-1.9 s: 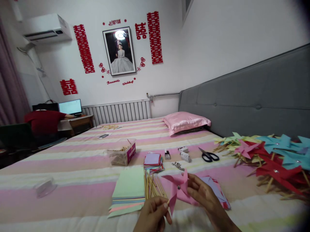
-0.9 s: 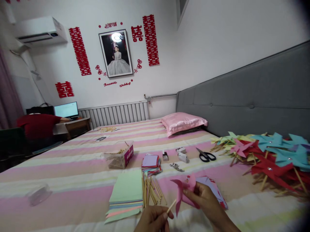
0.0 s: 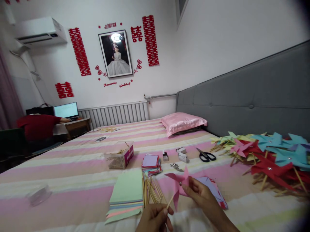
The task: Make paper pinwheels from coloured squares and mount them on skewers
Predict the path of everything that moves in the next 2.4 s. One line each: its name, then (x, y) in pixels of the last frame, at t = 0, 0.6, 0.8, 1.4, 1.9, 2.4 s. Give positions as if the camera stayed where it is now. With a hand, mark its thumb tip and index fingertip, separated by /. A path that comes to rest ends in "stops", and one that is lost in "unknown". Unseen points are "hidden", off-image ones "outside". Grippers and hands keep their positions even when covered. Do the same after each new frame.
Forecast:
pink paper pinwheel on a skewer: (180, 184) (175, 178) (175, 179) (177, 180) (165, 171) (162, 170)
left hand: (171, 206)/(173, 215) (167, 202)/(170, 209) (167, 202)/(170, 209) (170, 203)/(173, 210) (164, 198)/(167, 201) (171, 201)/(175, 198)
right hand: (183, 185)/(181, 180) (184, 185)/(186, 189) (188, 179)/(187, 180) (186, 181)/(186, 187) (192, 178)/(192, 177) (171, 206)/(167, 204)

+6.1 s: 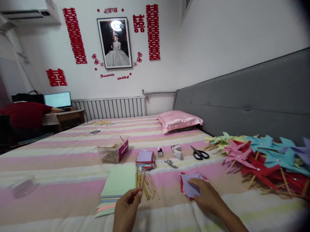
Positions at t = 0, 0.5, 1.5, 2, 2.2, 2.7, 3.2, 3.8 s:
purple paper square: (192, 184) (192, 184) (192, 183) (198, 162) (183, 170) (161, 204) (161, 210) (165, 211)
left hand: (142, 190)/(142, 190) (144, 191)/(144, 191) (146, 191)/(145, 191) (149, 191)/(149, 192) (151, 188)/(154, 194) (154, 190)/(159, 192) (159, 198)/(164, 201) (163, 202)/(168, 208)
right hand: (199, 197)/(189, 182) (197, 195)/(190, 182) (197, 180)/(195, 185) (206, 169)/(204, 166) (192, 176)/(189, 175) (172, 211)/(171, 217) (174, 220)/(172, 218) (172, 211)/(175, 215)

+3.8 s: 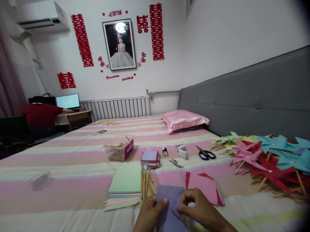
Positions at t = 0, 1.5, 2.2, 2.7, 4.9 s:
purple paper square: (170, 208) (171, 203) (172, 202) (172, 203) (163, 198)
left hand: (168, 198)/(173, 205) (174, 202)/(172, 194) (173, 202)/(173, 196) (173, 203)/(174, 202) (163, 196)/(160, 195)
right hand: (177, 207)/(180, 212) (176, 195)/(173, 183) (176, 195)/(174, 193) (177, 198)/(176, 202) unknown

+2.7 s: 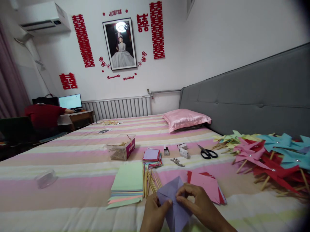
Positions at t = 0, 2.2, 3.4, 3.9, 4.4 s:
purple paper square: (174, 201) (165, 196) (167, 193) (167, 192) (172, 194)
left hand: (175, 200)/(175, 200) (164, 194)/(162, 193) (168, 192)/(165, 190) (167, 189)/(164, 187) (171, 192)/(170, 190)

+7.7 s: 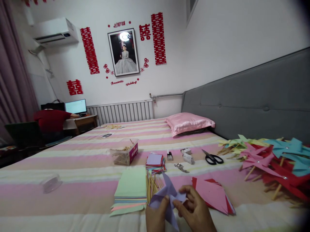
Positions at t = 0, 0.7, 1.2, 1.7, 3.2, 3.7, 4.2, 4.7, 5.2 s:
purple paper square: (169, 198) (178, 200) (178, 210) (174, 206) (168, 196) (170, 196) (147, 191) (142, 189) (141, 190)
left hand: (169, 194)/(167, 191) (174, 197)/(175, 199) (179, 207)/(176, 214) (173, 202)/(170, 212) (168, 196)/(169, 203) (169, 197)/(169, 206) (150, 189)/(150, 195) (144, 188)/(142, 191) (140, 189)/(141, 195)
right hand: (173, 198)/(179, 194) (180, 194)/(181, 201) (179, 209)/(182, 214) (178, 201)/(177, 194) (171, 199)/(177, 209) (173, 199)/(178, 210) (185, 188)/(184, 188) (175, 207)/(173, 194) (179, 173)/(180, 169)

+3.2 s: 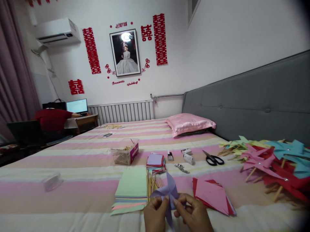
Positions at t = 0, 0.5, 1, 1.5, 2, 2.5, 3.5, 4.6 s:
purple paper square: (169, 196) (171, 196) (148, 191) (143, 189) (142, 189) (141, 191) (153, 192) (155, 191)
left hand: (168, 195)/(170, 202) (170, 196)/(170, 206) (151, 188)/(151, 194) (145, 187)/(143, 191) (142, 188)/(142, 195) (141, 190)/(142, 196) (154, 191)/(154, 198) (156, 191)/(155, 198)
right hand: (172, 199)/(178, 209) (174, 199)/(179, 210) (186, 188)/(185, 188) (176, 207)/(174, 194) (180, 173)/(181, 169) (179, 172)/(179, 169) (186, 214)/(179, 210) (188, 213)/(182, 216)

